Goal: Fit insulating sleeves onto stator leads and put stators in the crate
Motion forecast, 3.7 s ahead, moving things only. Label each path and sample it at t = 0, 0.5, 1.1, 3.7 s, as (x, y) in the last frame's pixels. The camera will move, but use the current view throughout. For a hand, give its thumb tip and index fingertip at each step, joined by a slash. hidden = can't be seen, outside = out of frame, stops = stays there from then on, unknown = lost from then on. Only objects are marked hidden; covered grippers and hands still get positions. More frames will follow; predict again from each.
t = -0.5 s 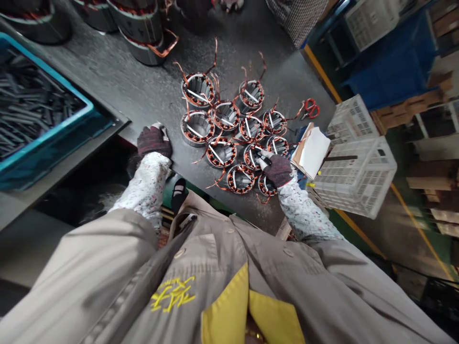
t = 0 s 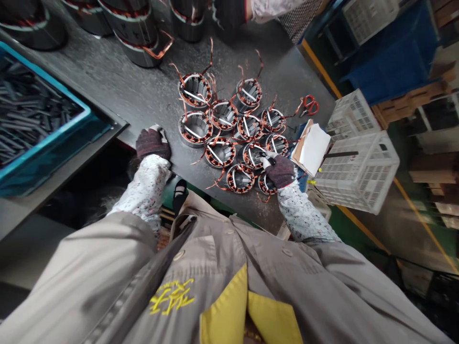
black marker pen: (270, 160) (287, 153) (290, 153) hidden
left hand: (161, 143)/(158, 134) (162, 142)/(158, 134) (162, 141)/(158, 135) (170, 142)/(161, 137)
right hand: (263, 160)/(264, 153) (280, 152)/(282, 146) (285, 150)/(286, 148) unknown

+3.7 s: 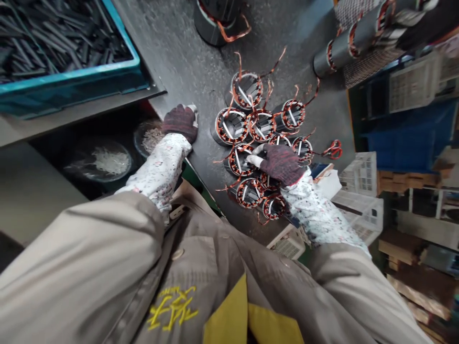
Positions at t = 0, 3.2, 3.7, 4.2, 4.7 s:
black marker pen: hidden (266, 88) (260, 94) (268, 95) (317, 108)

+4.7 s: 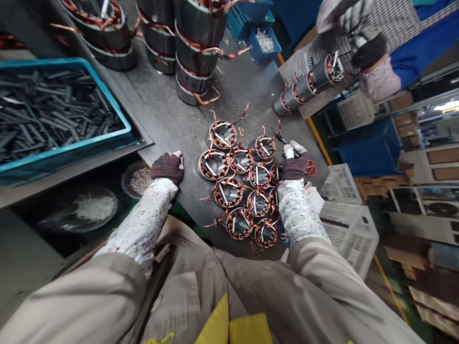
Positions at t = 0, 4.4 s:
copper-wound stator: (266, 232) (273, 289)
left hand: (179, 167)/(178, 160) (224, 235)/(218, 226)
right hand: (287, 145)/(288, 141) (280, 276)/(261, 264)

